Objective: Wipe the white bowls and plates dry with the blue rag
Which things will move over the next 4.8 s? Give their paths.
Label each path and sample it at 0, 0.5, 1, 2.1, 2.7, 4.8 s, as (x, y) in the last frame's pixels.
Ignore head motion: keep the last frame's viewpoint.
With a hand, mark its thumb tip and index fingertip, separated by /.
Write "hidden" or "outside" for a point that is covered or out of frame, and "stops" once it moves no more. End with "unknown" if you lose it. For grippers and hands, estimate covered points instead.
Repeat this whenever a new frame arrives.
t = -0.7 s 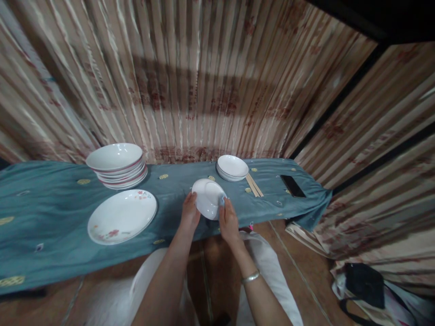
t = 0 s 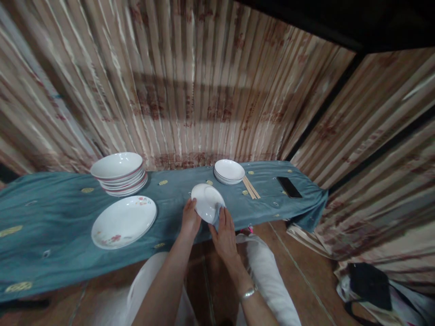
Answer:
plain white plate: (208, 203) (211, 202) (221, 193) (226, 186) (231, 172) (231, 169)
blue rag: (217, 214) (225, 209) (235, 199) (238, 206) (242, 189) (234, 186)
left hand: (199, 196)/(198, 196) (209, 199)/(205, 199) (219, 192)/(215, 192) (217, 198)/(210, 194) (221, 181)/(216, 179) (222, 177)/(219, 179)
right hand: (212, 223)/(220, 207) (225, 219)/(227, 203) (236, 207)/(235, 198) (237, 196)/(233, 199) (242, 177)/(236, 184) (235, 176)/(231, 182)

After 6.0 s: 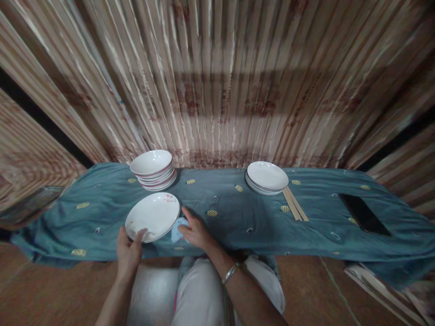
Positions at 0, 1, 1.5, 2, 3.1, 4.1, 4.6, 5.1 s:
white plate with flower pattern: (152, 216) (148, 218) (153, 217) (209, 196) (227, 213) (231, 213) stops
blue rag: (179, 230) (177, 231) (194, 229) (240, 218) (237, 211) (218, 201) (215, 212) (222, 228)
left hand: (145, 226)/(137, 226) (140, 230)/(130, 222) (149, 232)/(120, 223) (204, 208)/(183, 191) (214, 210)/(207, 200) (217, 212)/(209, 199) (216, 211)/(207, 200) (214, 210)/(209, 199)
right hand: (180, 228)/(181, 207) (173, 224)/(175, 209) (192, 221)/(186, 207) (240, 207)/(234, 198) (239, 216)/(233, 214) (220, 201)/(218, 192) (213, 212)/(209, 209) (224, 228)/(217, 229)

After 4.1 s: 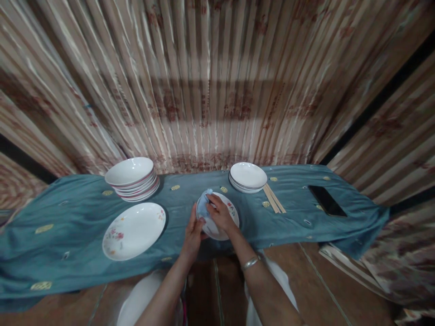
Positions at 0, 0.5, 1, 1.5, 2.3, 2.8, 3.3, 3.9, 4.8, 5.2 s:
white plate with flower pattern: (217, 216) (217, 215) (217, 214) (218, 215) (218, 214) (219, 214) (221, 214) (224, 214) (226, 217) (228, 218)
blue rag: (204, 206) (202, 216) (210, 231) (220, 231) (218, 233) (207, 222) (208, 211) (224, 197) (235, 221) (226, 230)
left hand: (204, 216)/(195, 205) (202, 215)/(193, 205) (201, 214)/(195, 204) (203, 213)/(196, 204) (200, 210)/(198, 205) (202, 212)/(199, 205) (207, 214)/(202, 204) (212, 215)/(206, 204) stops
right hand: (206, 205)/(203, 196) (200, 217)/(195, 214) (212, 231)/(205, 233) (227, 232)/(220, 236) (221, 236)/(212, 232) (206, 224)/(201, 218) (208, 208)/(205, 203) (227, 200)/(221, 198) (237, 226)/(233, 226) (229, 235)/(224, 231)

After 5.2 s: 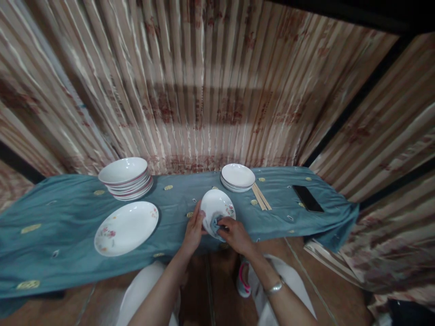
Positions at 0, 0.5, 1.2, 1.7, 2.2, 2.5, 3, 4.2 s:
blue rag: (216, 225) (209, 215) (214, 201) (221, 198) (221, 199) (222, 200) (223, 203) (224, 217)
left hand: (204, 208)/(200, 201) (208, 208)/(203, 199) (212, 212)/(206, 200) (213, 212)/(206, 200) (212, 212)/(204, 200) (211, 212)/(204, 199) (212, 211)/(204, 200) (210, 208)/(201, 200)
right hand: (219, 230)/(215, 227) (209, 221)/(203, 213) (216, 201)/(214, 195) (220, 199)/(218, 194) (223, 201)/(219, 195) (225, 203)/(220, 196) (226, 207)/(222, 199) (226, 221)/(223, 216)

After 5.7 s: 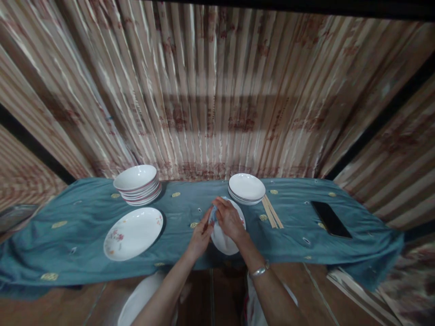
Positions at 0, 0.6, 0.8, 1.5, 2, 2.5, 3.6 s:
white plate with flower pattern: (228, 225) (225, 233) (224, 236) (219, 237) (218, 232) (219, 229) (217, 228)
blue rag: (213, 215) (220, 217) (215, 216) (216, 218) (219, 215) (215, 213) (222, 237)
left hand: (216, 222)/(215, 209) (211, 226)/(207, 218) (207, 222)/(207, 219) (203, 219)/(206, 218) (201, 215)/(205, 213) (201, 214)/(204, 212) (195, 211)/(206, 212)
right hand: (220, 210)/(210, 201) (224, 209)/(219, 207) (218, 212)/(213, 209) (220, 211)/(216, 207) (222, 214)/(219, 205) (219, 218)/(213, 208) (226, 239)/(221, 234)

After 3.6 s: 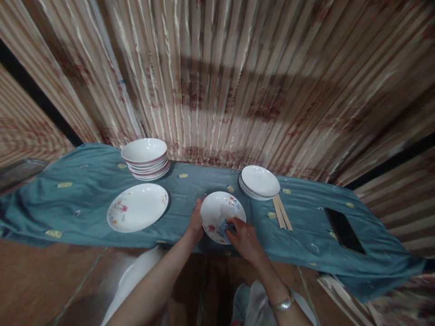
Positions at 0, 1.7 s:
blue rag: (226, 227) (227, 208)
right hand: (230, 229)/(226, 224) (230, 207)/(227, 203)

